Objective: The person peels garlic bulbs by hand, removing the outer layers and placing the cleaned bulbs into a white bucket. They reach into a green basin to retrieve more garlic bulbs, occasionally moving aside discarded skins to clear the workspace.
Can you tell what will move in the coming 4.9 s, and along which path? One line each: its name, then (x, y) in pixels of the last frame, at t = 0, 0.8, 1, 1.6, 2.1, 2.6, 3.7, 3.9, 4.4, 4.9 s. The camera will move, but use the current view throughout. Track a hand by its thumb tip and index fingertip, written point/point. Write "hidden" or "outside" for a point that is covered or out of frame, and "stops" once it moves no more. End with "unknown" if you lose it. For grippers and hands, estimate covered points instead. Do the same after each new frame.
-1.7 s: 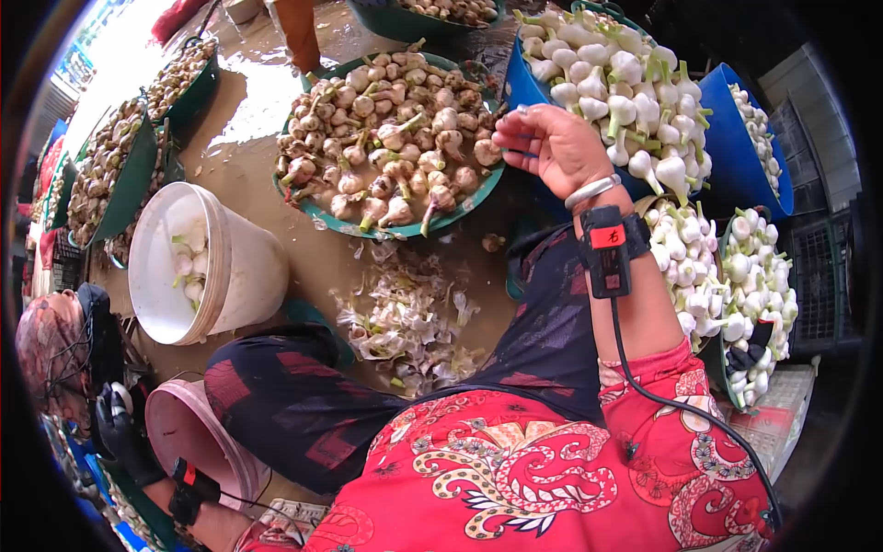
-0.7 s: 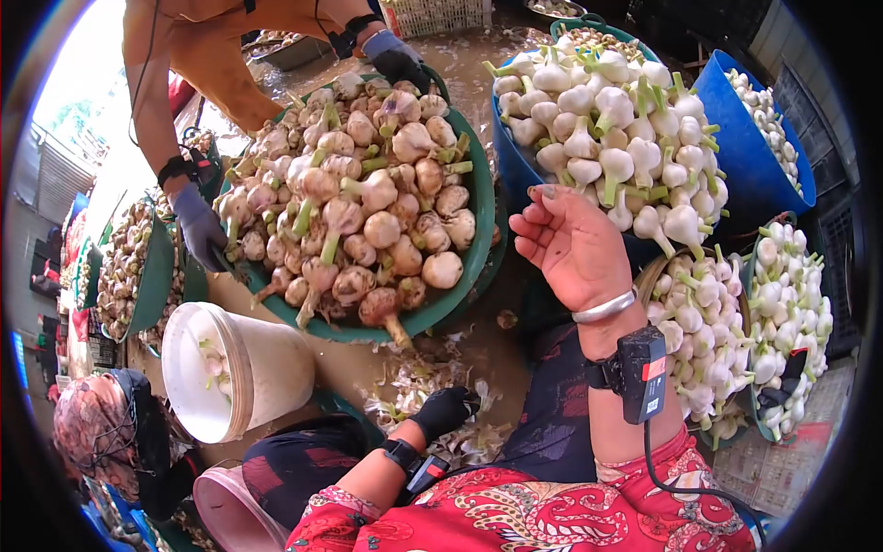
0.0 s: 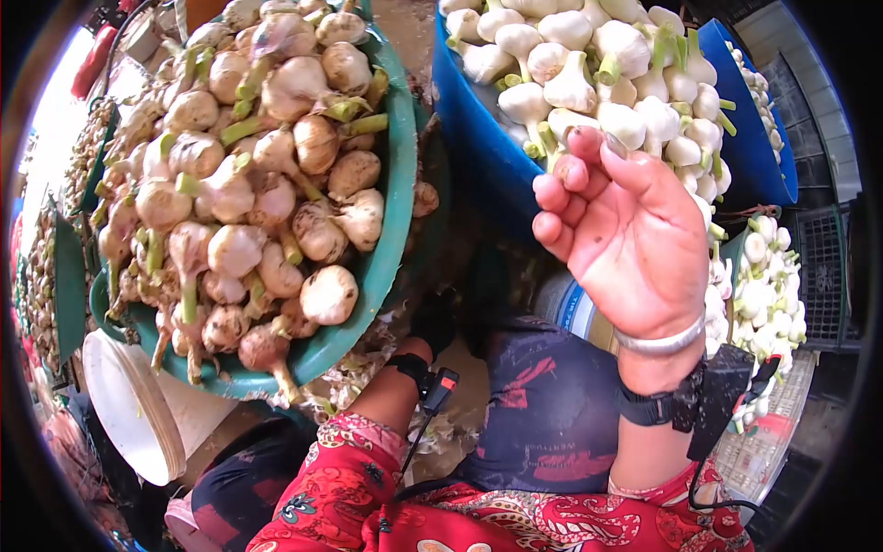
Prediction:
garlic bulb with short stalk: hidden (340, 486) (343, 529) outside outside outside outside (264, 547) (257, 541) hidden
small peeling knife: hidden (273, 527) (274, 550) outside outside outside outside (224, 551) outside (162, 497)
left hand: (451, 314)/(451, 290) (305, 509)/(311, 493) (292, 548)/(289, 512) outside/(294, 550) outside outside/(276, 529) outside/(253, 549) (256, 550)/(255, 547) (233, 546)/(240, 537) (158, 487)/(140, 468)
right hand: (625, 149)/(576, 131) (359, 518)/(298, 433) (341, 550)/(288, 507) outside/(294, 550) outside/(292, 535) outside outside (363, 515)/(357, 503) (333, 521)/(347, 514) (336, 503)/(357, 508)

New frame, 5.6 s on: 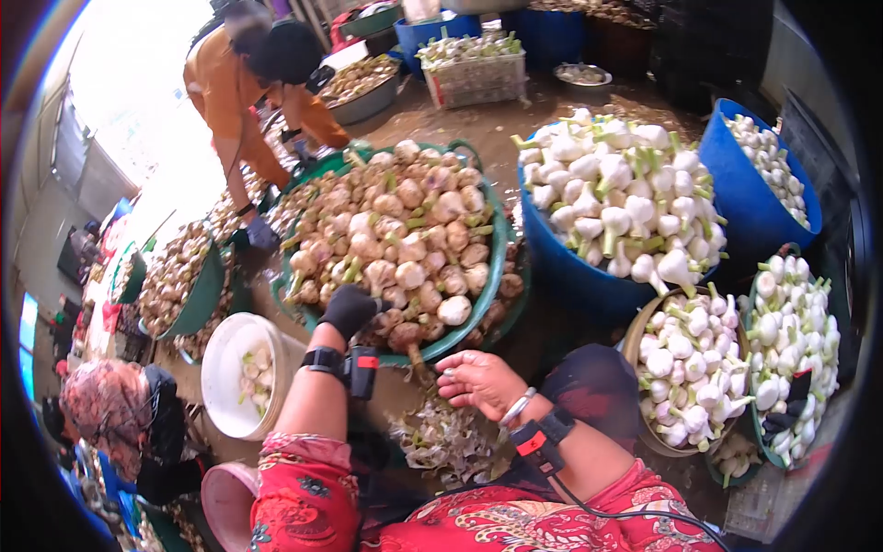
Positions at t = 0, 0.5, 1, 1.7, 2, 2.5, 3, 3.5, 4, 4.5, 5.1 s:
garlic bulb with green stalk: hidden (376, 286) (412, 388) (412, 404) (412, 402) (414, 436) (363, 400) (381, 413) (340, 426) (228, 387) hidden
small peeling knife: hidden hidden hidden hidden (367, 420) (342, 415) (320, 411) (339, 428) (303, 444) hidden hidden
left hand: (389, 309)/(367, 311) (358, 301)/(355, 304) (356, 394)/(383, 377) (376, 413)/(390, 401) (384, 409)/(393, 392) (389, 419)/(387, 395) (330, 396)/(346, 387) (349, 413)/(354, 393) (301, 427)/(322, 411) (223, 402)/(217, 386) (352, 338)/(345, 320)
right hand: (447, 371)/(440, 368) (459, 352)/(447, 336) (405, 417)/(401, 360) (416, 398)/(407, 370) (412, 405)/(407, 372) (419, 411)/(395, 436) (413, 404)/(398, 407) (397, 416)/(398, 401) (419, 464)/(415, 462) (400, 453)/(402, 453) (407, 339)/(403, 337)

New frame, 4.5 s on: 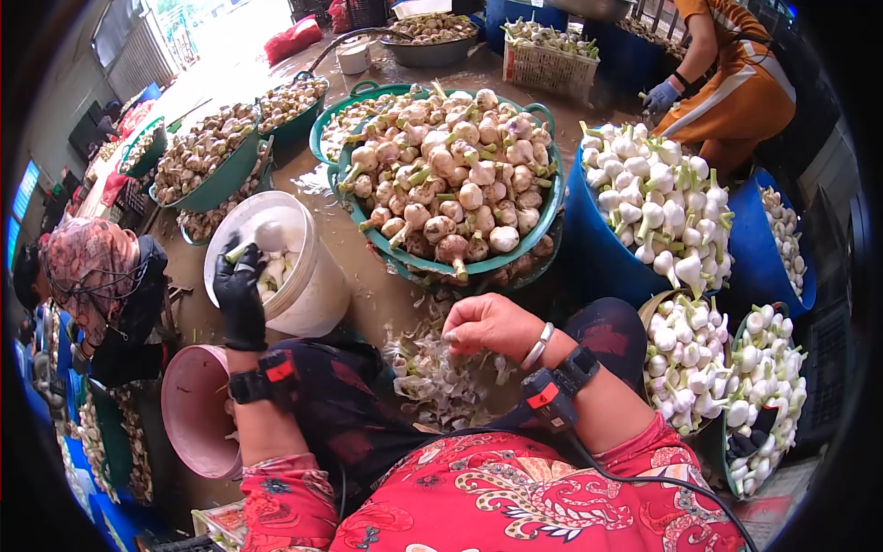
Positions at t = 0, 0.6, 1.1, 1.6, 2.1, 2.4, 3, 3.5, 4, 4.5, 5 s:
garlic bulb with green stalk: hidden (417, 216) (472, 263) (470, 260) (473, 267) (473, 295) (477, 272) (429, 253) (362, 235) hidden hidden
small peeling knife: hidden hidden (416, 274) (423, 273) (426, 275) (428, 277) (432, 280) (384, 258) (323, 250) (359, 253) (396, 256)
left hand: (257, 252)/(255, 235) (403, 235)/(399, 217) (434, 251)/(446, 245) (440, 255)/(447, 251) (449, 262)/(453, 260) (451, 277)/(450, 266) (461, 270)/(458, 252) (413, 251)/(414, 241) (348, 246)/(345, 228) (455, 284)/(470, 266) (431, 253)/(445, 241)
right hand: (450, 340)/(449, 342) (480, 235)/(474, 235) (469, 280)/(463, 239) (473, 261)/(460, 244) (479, 250)/(458, 246) (474, 269)/(459, 300) (488, 242)/(460, 271) (452, 343)/(456, 338) (464, 281)/(469, 283) (515, 236)/(512, 224) (487, 257)/(488, 230)

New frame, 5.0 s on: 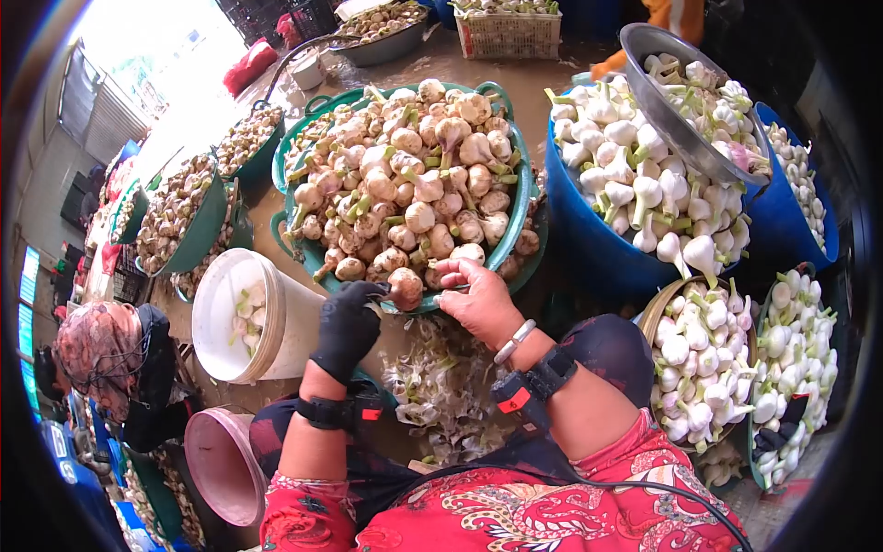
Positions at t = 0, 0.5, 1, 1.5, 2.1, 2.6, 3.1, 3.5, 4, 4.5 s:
reddish-brown garlic bulb: (404, 288) (413, 304) (419, 304) (416, 325) (419, 338) (394, 354) (330, 322) (379, 329) hidden hidden
small peeling knife: (324, 331) (363, 327) (359, 335) (374, 344) (352, 355) (345, 341) (304, 342) (346, 344) (332, 308) (394, 321)
left hand: (373, 307)/(386, 290) (380, 313)/(385, 295) (383, 329)/(393, 326) (384, 332)/(391, 321) (373, 340)/(376, 314) (372, 345)/(376, 342) (322, 340)/(326, 322) (377, 351)/(374, 331) (335, 301)/(332, 277) (408, 314)/(408, 287)
right hand: (435, 302)/(434, 266) (414, 336)/(408, 271) (418, 317)/(411, 277) (422, 310)/(398, 309) (418, 321)/(402, 329) (405, 320)/(396, 312) (446, 297)/(432, 277) (417, 309)/(419, 314) (425, 347)/(410, 342) (412, 292)/(420, 275)

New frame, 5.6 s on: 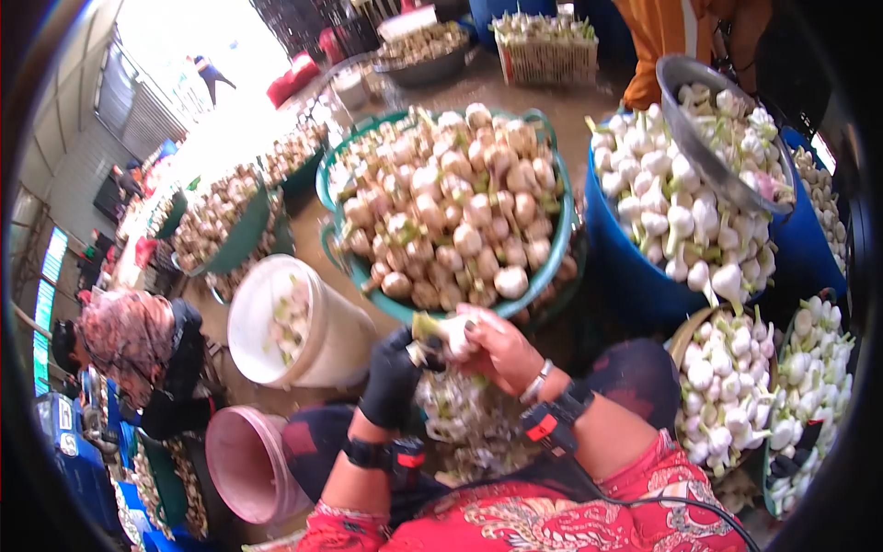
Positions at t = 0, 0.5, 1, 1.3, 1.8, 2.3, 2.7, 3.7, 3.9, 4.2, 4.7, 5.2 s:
green basin of unpeeled garlic: (450, 214) (450, 214) (450, 214) (450, 214) (450, 214) (460, 203) (459, 214) (466, 207) stops
garlic bulb with short stalk: (461, 337) (461, 355) (402, 324) (386, 324) hidden hidden hidden hidden hidden hidden hidden hidden
garlic bulb with thick green stalk: hidden hidden hidden hidden hidden hidden hidden hidden (464, 203) (463, 212) (463, 307) (475, 311)
small peeling knife: (418, 353) (411, 372) (356, 335) (346, 335) (351, 324) (376, 279) (391, 300) (396, 294) (396, 298) (397, 303) (398, 317) (406, 318)
left hand: (432, 345)/(438, 338) (423, 361)/(431, 337) (391, 340)/(389, 328) (390, 340)/(380, 322) (353, 319)/(348, 309) (403, 288)/(397, 288) (413, 312)/(405, 309) (403, 286)/(398, 266) (429, 235)/(438, 207) (424, 230)/(430, 220) (425, 306)/(432, 294) (441, 327)/(447, 313)
right hand: (468, 329)/(457, 314) (476, 328)/(443, 343) (470, 336)/(451, 327) (473, 352)/(460, 341) (519, 291)/(518, 297) (528, 252)/(519, 259) (529, 260)/(523, 265) (546, 245)/(546, 241) (517, 258)/(513, 253) (510, 262)/(506, 254) (454, 332)/(453, 278) (468, 329)/(471, 283)

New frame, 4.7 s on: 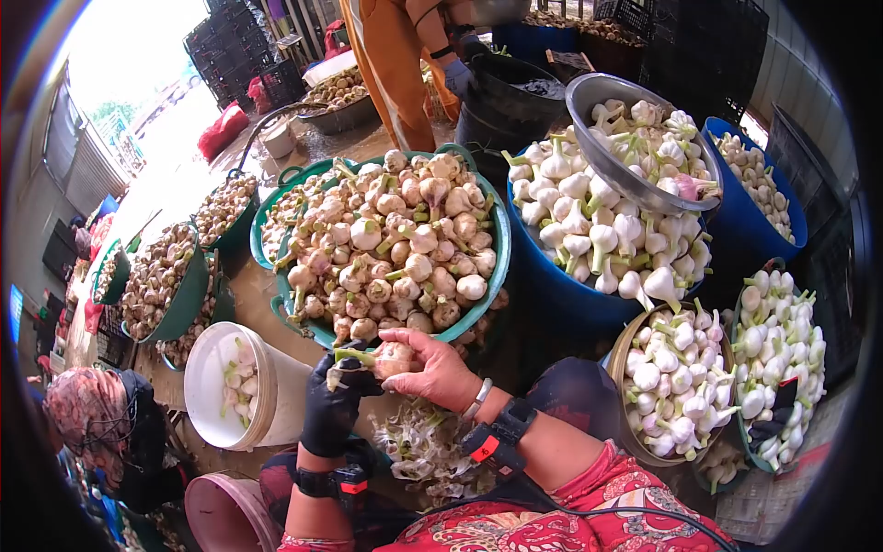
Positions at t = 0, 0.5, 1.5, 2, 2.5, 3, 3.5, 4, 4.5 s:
garlic bulb with thick green stalk: (395, 360) (407, 361) (399, 396) (379, 383) (403, 381) (408, 413) (409, 407) (351, 388) (375, 401)
small peeling knife: (337, 377) (345, 376) (356, 404) (336, 397) (355, 400) (361, 407) (367, 414) (311, 394) (331, 399)
left hand: (360, 364)/(365, 351) (378, 380)/(381, 367) (371, 395)/(373, 375) (348, 388)/(349, 368) (367, 389)/(374, 386) (377, 399)/(377, 386) (381, 405)/(383, 395) (346, 399)/(332, 379) (356, 406)/(351, 384)
right hand: (391, 384)/(382, 334) (403, 379)/(399, 336) (406, 370)/(389, 376) (416, 422)/(411, 398) (402, 397)/(396, 354) (411, 390)/(391, 410) (408, 387)/(391, 384) (452, 335)/(437, 329) (387, 398)/(383, 382)

